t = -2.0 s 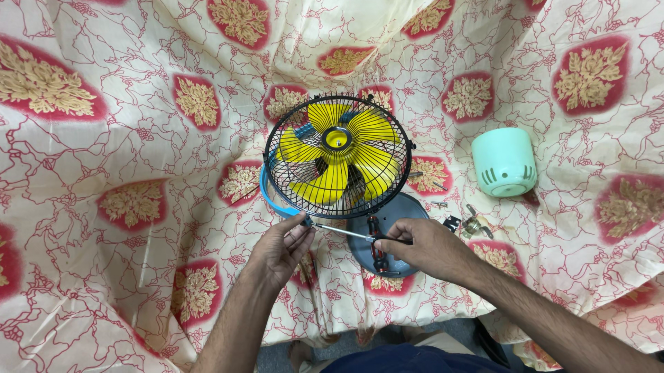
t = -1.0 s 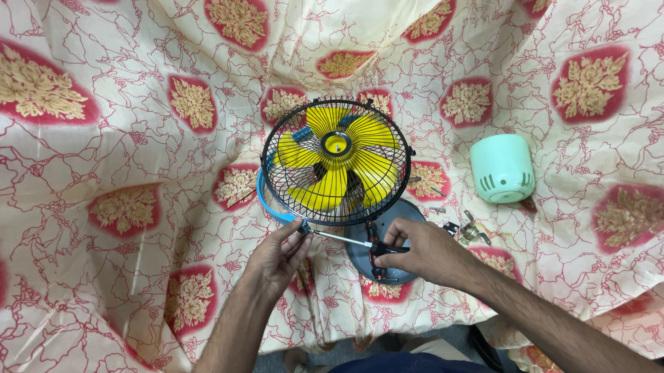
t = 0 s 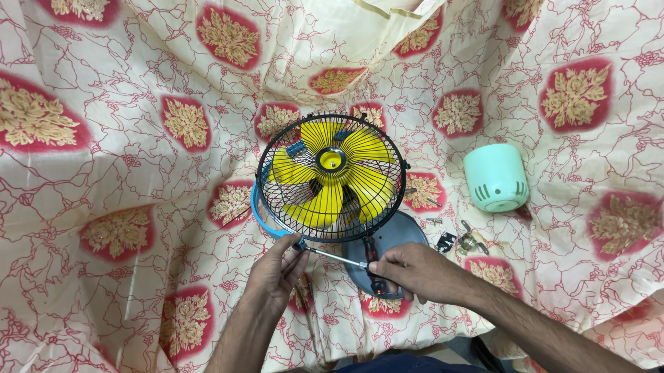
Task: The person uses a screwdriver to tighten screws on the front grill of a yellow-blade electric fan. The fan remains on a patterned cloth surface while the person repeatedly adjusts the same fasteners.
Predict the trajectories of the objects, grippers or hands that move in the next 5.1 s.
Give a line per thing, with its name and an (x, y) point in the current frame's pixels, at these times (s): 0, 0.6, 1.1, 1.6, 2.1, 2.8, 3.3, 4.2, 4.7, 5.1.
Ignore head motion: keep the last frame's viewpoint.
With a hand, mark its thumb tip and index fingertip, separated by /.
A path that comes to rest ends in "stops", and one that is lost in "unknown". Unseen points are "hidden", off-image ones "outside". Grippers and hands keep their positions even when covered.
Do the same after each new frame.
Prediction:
right hand: (373, 270)/(390, 286) (374, 270)/(389, 283) (376, 272)/(391, 272) (380, 281)/(393, 267) (377, 280)/(389, 275) (376, 268)/(390, 285) (378, 266)/(393, 280) (377, 276)/(389, 269) (374, 283)/(384, 264) (370, 262)/(377, 295)

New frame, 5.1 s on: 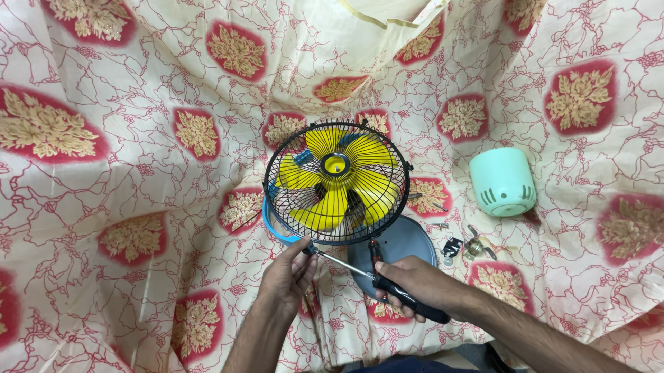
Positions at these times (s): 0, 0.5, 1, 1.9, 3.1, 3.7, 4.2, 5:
black-handled screwdriver: (381, 282) (382, 271) (380, 277) (377, 276) (379, 270) (375, 271) (377, 267) (382, 267)
left hand: (306, 241)/(305, 248) (298, 239)/(302, 248) (298, 240)/(302, 249) (296, 240)/(301, 249) (294, 239)/(303, 247) (292, 241)/(301, 249) (298, 237)/(306, 246) (301, 237)/(306, 248)
right hand: (376, 265)/(383, 298) (382, 284)/(388, 276) (378, 291)/(386, 286) (371, 288)/(384, 279) (376, 279)/(390, 284) (373, 258)/(386, 281) (377, 280)/(388, 265) (382, 279)/(390, 270)

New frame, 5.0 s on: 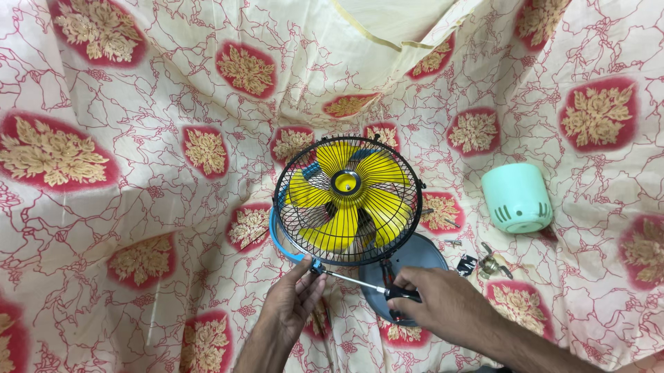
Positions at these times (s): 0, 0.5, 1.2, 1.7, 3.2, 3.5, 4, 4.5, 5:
black-handled screwdriver: (392, 292) (388, 298) (388, 295) (389, 301) (383, 302) stops
right hand: (393, 305)/(401, 294) (392, 314)/(402, 299) (390, 311)/(399, 297) (389, 296)/(399, 315) (380, 293)/(387, 315) (381, 309)/(395, 292) (380, 307)/(390, 305) (381, 291)/(388, 315) (380, 303)/(392, 315)

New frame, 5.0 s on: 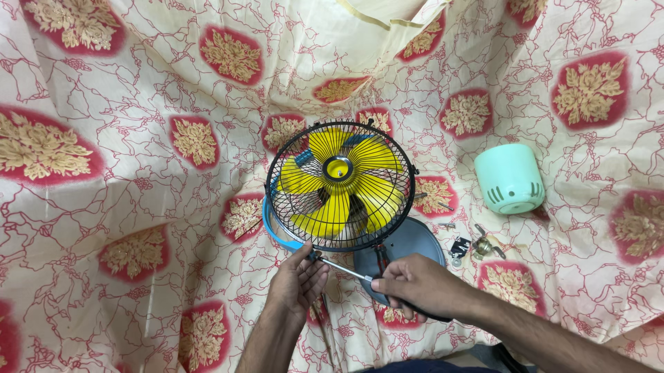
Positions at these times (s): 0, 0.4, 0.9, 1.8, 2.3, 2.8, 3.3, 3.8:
left hand: (307, 243)/(316, 257) (309, 243)/(318, 257) (299, 243)/(311, 258) (300, 244)/(312, 258) (302, 245)/(312, 258) (303, 239)/(312, 251) (302, 237)/(309, 249) (298, 236)/(308, 247)
right hand: (376, 287)/(388, 298) (376, 298)/(387, 287) (375, 287)/(388, 288) (377, 272)/(384, 295) (382, 291)/(395, 280) (376, 279)/(389, 291) (373, 279)/(387, 295) (374, 287)/(388, 276)

